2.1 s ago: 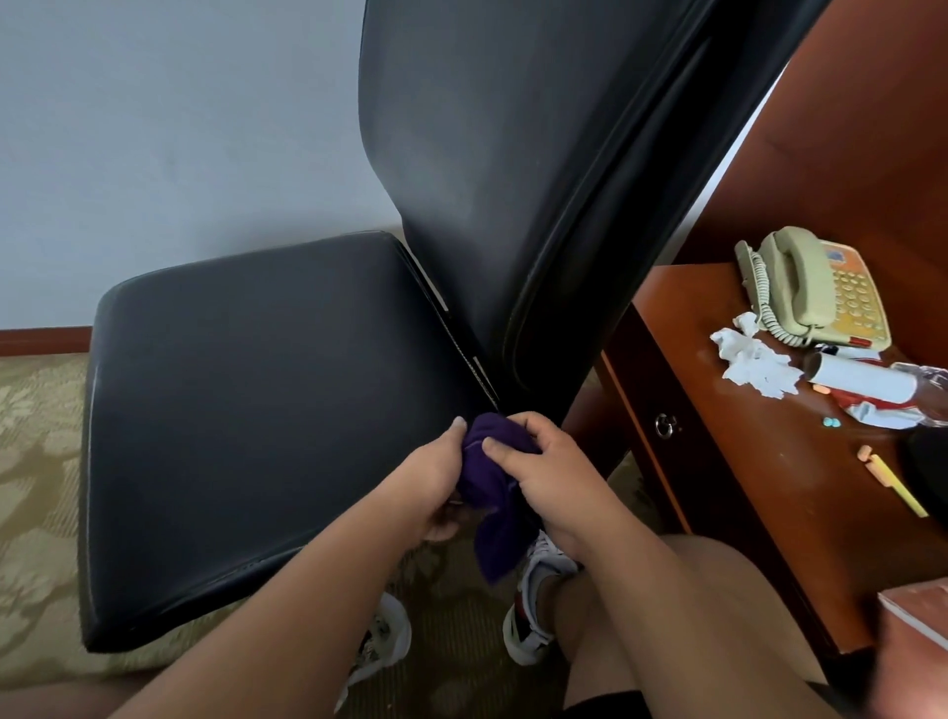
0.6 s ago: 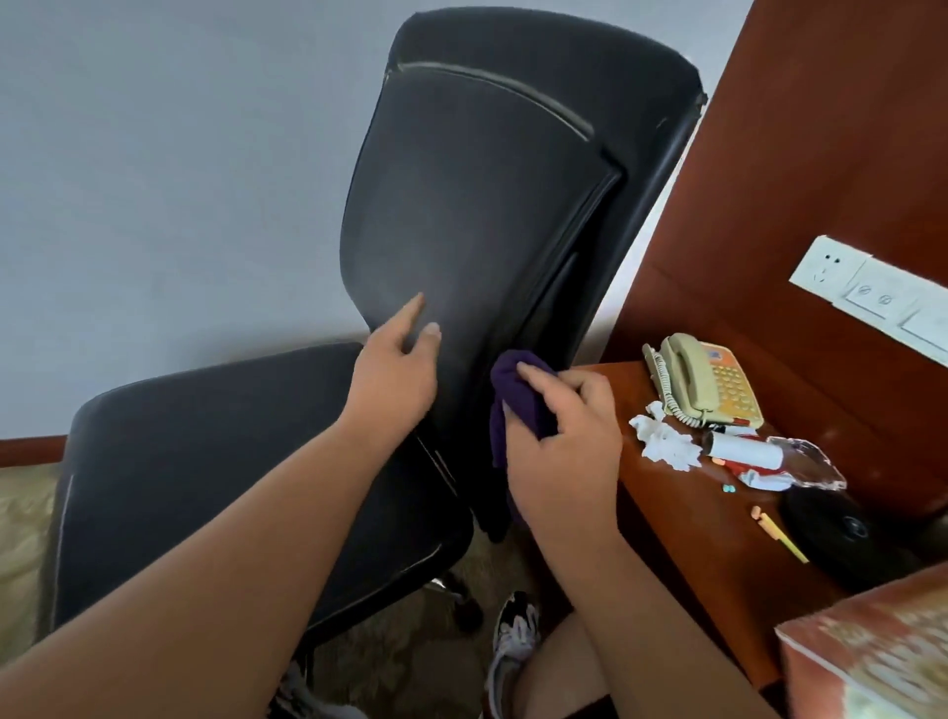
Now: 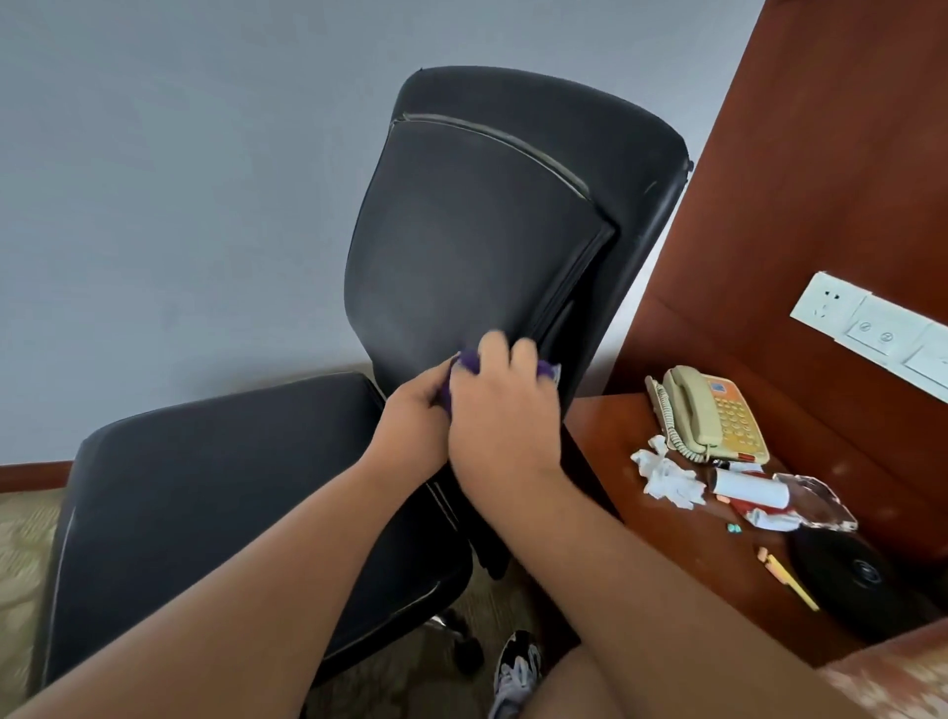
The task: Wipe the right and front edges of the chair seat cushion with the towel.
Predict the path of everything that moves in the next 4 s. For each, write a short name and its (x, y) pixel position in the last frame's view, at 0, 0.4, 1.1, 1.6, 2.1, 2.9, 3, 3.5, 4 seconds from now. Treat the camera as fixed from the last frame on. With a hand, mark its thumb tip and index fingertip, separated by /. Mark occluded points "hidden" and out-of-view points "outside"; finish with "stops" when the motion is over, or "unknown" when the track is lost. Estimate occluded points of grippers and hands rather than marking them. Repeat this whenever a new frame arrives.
purple towel: (467, 371) (511, 263) (537, 297) (584, 251) (566, 290) (561, 264) (526, 338) (493, 402) (495, 500)
black leather swivel chair: (397, 403) (399, 404) (404, 396) (404, 389) (409, 383) (406, 381) (404, 379) (402, 377) (378, 407)
left hand: (452, 411)/(476, 380) (412, 416)/(449, 357) (411, 404)/(463, 348) (425, 392)/(472, 340) (436, 388)/(478, 335) (439, 392)/(481, 336) (442, 394)/(482, 337) (437, 391)/(478, 333) (380, 495)/(366, 449)
right hand: (467, 397)/(469, 393) (524, 289)/(518, 281) (546, 327)/(534, 278) (593, 256)/(592, 199) (582, 292)/(589, 246) (574, 262)/(587, 218) (525, 349)/(534, 311) (504, 385)/(520, 371) (503, 489)/(496, 471)

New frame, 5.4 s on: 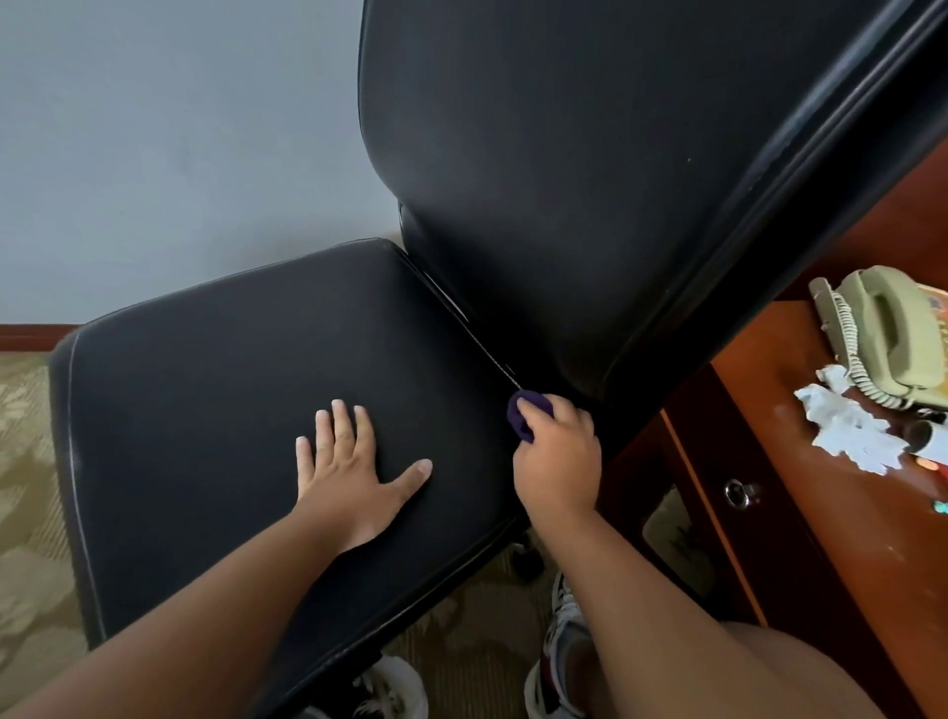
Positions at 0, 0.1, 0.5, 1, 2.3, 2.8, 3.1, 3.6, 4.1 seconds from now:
purple towel: (524, 412) (519, 419) (479, 382) (516, 439) (493, 435) (443, 343) (461, 371) (482, 426) (434, 331)
left hand: (426, 455)/(355, 400) (421, 456)/(359, 401) (414, 467)/(362, 404) (417, 464)/(360, 403) (398, 477)/(358, 405) stops
right hand: (524, 439)/(520, 397) (515, 454)/(524, 403) (487, 401)/(472, 377) (526, 469)/(520, 418) (506, 464)/(493, 417) (455, 362)/(447, 324) (469, 398)/(465, 352) (490, 454)/(488, 393) (447, 349)/(442, 302)

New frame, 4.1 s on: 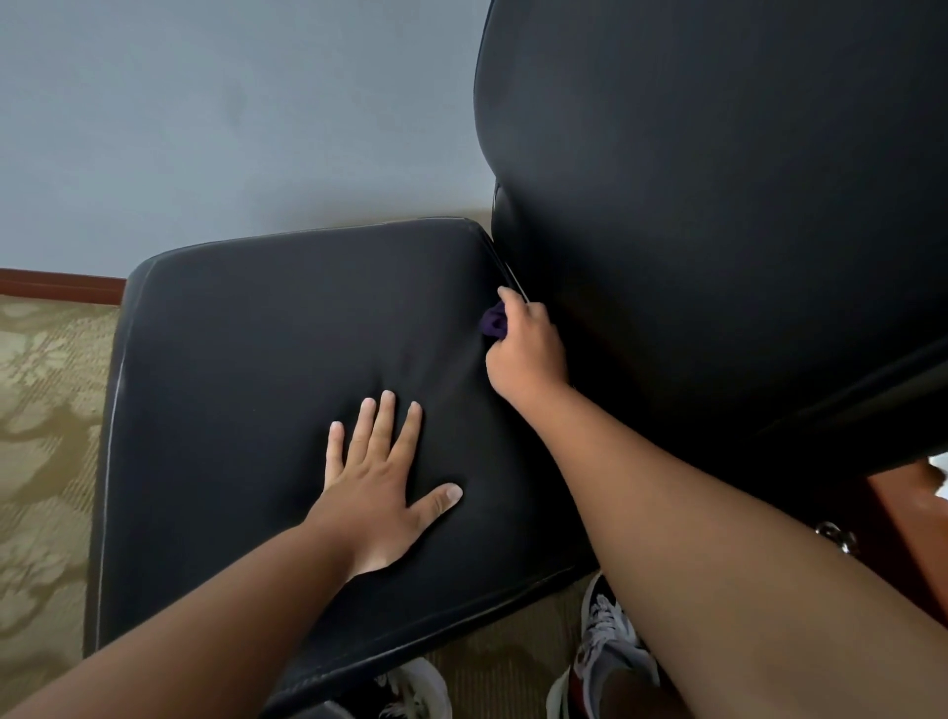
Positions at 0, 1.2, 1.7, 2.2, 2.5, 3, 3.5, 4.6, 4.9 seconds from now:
purple towel: (495, 320) (469, 281) (522, 362) (483, 314) (481, 291) (545, 425) (495, 328) (545, 469) (513, 375)
black leather swivel chair: (521, 305) (505, 299) (520, 303) (513, 298) (518, 297) (533, 311) (526, 303) (549, 328) (538, 320)
left hand: (455, 482)/(413, 393) (464, 473)/(415, 392) (464, 472)/(413, 392) (465, 474)/(417, 393) (473, 472)/(416, 395) (465, 472)/(414, 396) (458, 479)/(413, 393) (447, 488)/(407, 401) (455, 481)/(411, 403)
right hand: (508, 342)/(505, 289) (483, 302)/(486, 246) (528, 385)/(542, 323) (492, 333)/(500, 270) (493, 310)/(501, 255) (549, 452)/(564, 383) (505, 351)/(508, 301) (558, 503)/(559, 428) (523, 400)/(526, 340)

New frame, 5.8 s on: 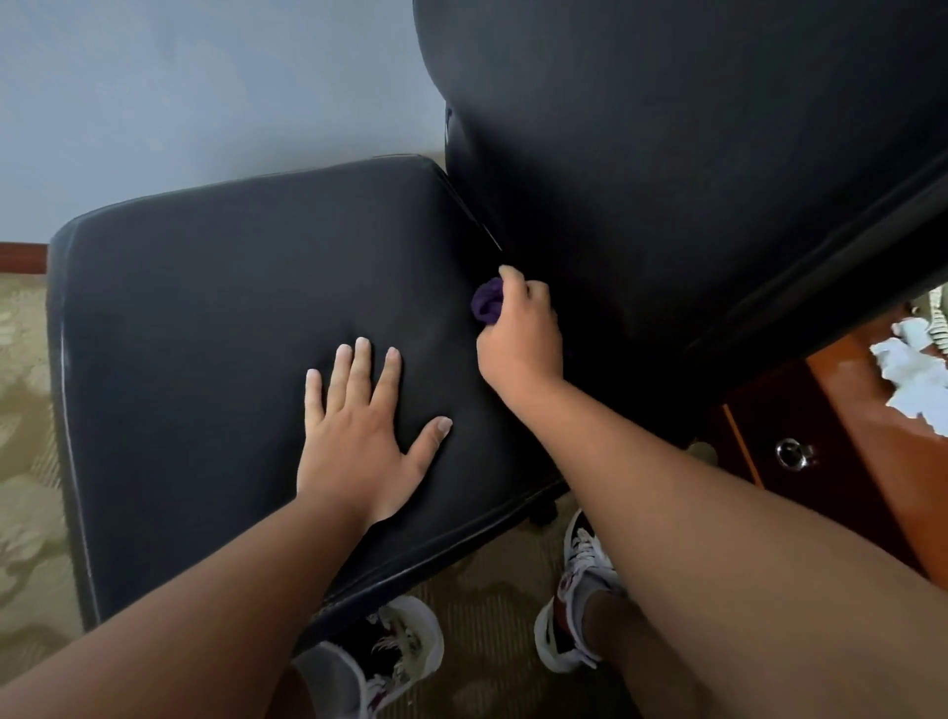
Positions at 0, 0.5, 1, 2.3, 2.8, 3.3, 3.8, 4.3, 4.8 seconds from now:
purple towel: (489, 299) (451, 239) (564, 390) (576, 476) (522, 512) (599, 425) (534, 491) (541, 446) (555, 483)
left hand: (443, 410)/(389, 344) (446, 407)/(391, 349) (457, 404)/(394, 346) (455, 403)/(390, 346) (459, 399)/(393, 344) (462, 399)/(395, 342) (454, 405)/(391, 346) (458, 399)/(396, 342) (412, 468)/(396, 389)
right hand: (500, 328)/(505, 272) (472, 262)/(472, 192) (577, 422)/(587, 339) (591, 442)/(601, 428) (524, 466)/(531, 468) (616, 378)/(620, 377) (530, 443)/(538, 439) (538, 458)/(538, 462) (561, 448)/(560, 427)

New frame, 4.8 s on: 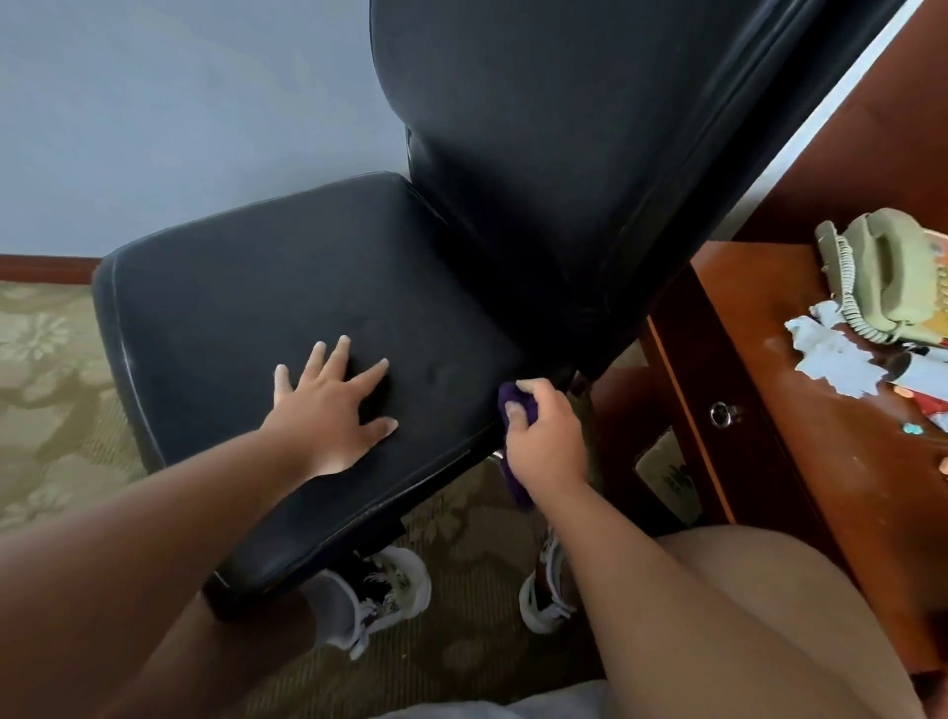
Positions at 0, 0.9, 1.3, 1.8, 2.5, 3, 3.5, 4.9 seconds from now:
purple towel: (512, 430) (511, 405) (387, 462) (546, 384) (522, 430) (500, 452) (468, 423) (485, 428)
black leather swivel chair: (462, 245) (462, 247) (468, 251) (462, 246) (459, 246) (461, 244) (467, 244) (439, 243)
left hand: (396, 412)/(385, 353) (367, 444)/(361, 390) (358, 445)/(354, 390) (363, 445)/(359, 391) (377, 444)/(368, 390) (379, 443)/(369, 389) (376, 445)/(366, 391) (412, 431)/(395, 382)
right hand: (517, 401)/(517, 386) (524, 379)/(526, 373) (386, 476)/(393, 459) (548, 375)/(551, 369) (533, 403)/(538, 400) (500, 403)/(507, 404) (469, 389)/(471, 391) (489, 401)/(491, 385)

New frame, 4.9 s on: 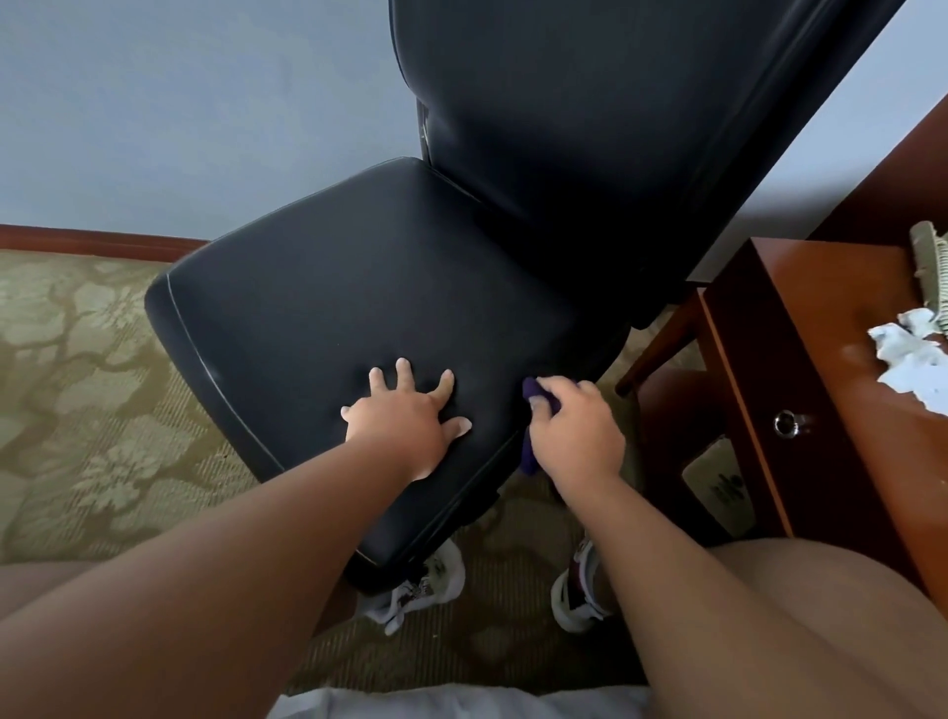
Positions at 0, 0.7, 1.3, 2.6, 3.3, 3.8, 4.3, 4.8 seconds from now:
purple towel: (535, 418) (535, 435) (476, 510) (504, 509) (537, 499) (505, 557) (560, 468) (519, 512)
black leather swivel chair: (501, 230) (502, 230) (501, 226) (472, 223) (466, 220) (464, 221) (466, 222) (438, 212)
left hand: (462, 415)/(447, 366) (444, 434)/(439, 384) (438, 451)/(437, 399) (464, 449)/(463, 395) (485, 442)/(482, 387) (481, 440)/(481, 390) (491, 441)/(490, 385) (544, 410)/(528, 358)
right hand: (540, 391)/(543, 375) (539, 397)/(544, 388) (467, 461)/(473, 447) (491, 479)/(490, 462) (518, 470)/(532, 467) (490, 526)/(500, 511) (556, 415)/(563, 416) (527, 493)/(536, 471)

